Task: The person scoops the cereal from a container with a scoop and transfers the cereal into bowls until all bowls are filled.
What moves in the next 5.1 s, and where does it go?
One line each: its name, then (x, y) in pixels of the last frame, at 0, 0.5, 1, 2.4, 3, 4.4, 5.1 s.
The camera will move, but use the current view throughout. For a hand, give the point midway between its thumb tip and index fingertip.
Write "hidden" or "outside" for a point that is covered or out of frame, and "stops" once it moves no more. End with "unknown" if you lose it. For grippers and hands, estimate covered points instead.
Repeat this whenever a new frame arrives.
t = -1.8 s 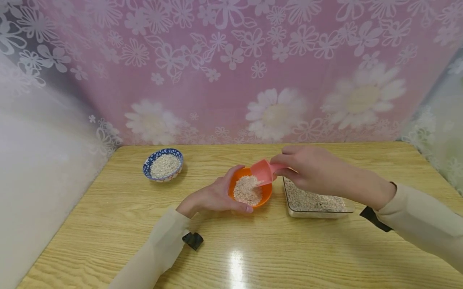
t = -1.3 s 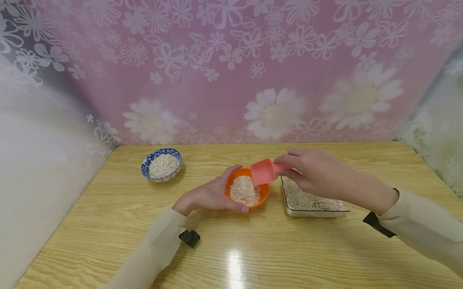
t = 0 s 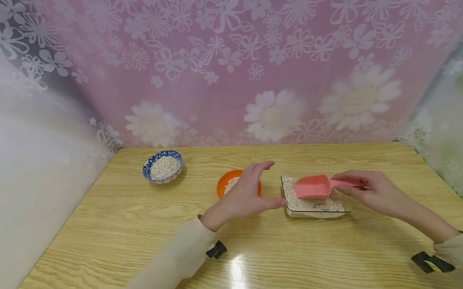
pink plastic scoop: (320, 186) (337, 182) (340, 178) (318, 190) (325, 190) (323, 170) (289, 169)
left hand: (285, 180) (307, 187) (306, 186) (306, 187) (306, 185) (241, 186) (242, 187)
right hand: (339, 183) (355, 180) (353, 177) (333, 189) (343, 189) (343, 173) (310, 169)

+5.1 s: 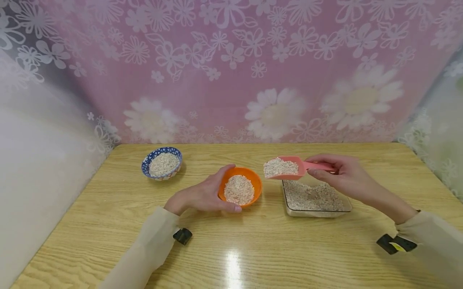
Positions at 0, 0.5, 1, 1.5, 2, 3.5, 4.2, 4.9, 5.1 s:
pink plastic scoop: (290, 168) (270, 169) (260, 172) (248, 180) (259, 172) (326, 176) (341, 186) (340, 189) (336, 193)
left hand: (243, 185) (243, 185) (242, 184) (243, 185) (243, 185) (287, 179) (309, 184) unknown
right hand: (311, 168) (288, 169) (275, 171) (263, 177) (275, 171) (349, 176) (360, 183) (347, 183) (344, 186)

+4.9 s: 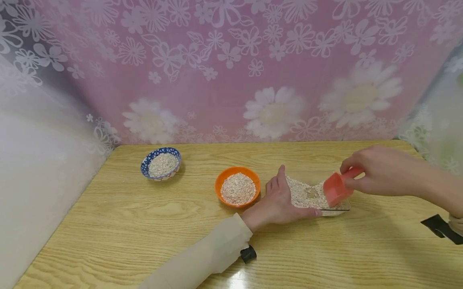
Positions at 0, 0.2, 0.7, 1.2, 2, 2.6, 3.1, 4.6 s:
pink plastic scoop: (339, 187) (335, 192) (320, 193) (313, 191) (325, 186) (339, 170) (329, 166) (258, 174)
right hand: (346, 181) (343, 184) (336, 189) (328, 191) (348, 185) (360, 177) (352, 172) (277, 174)

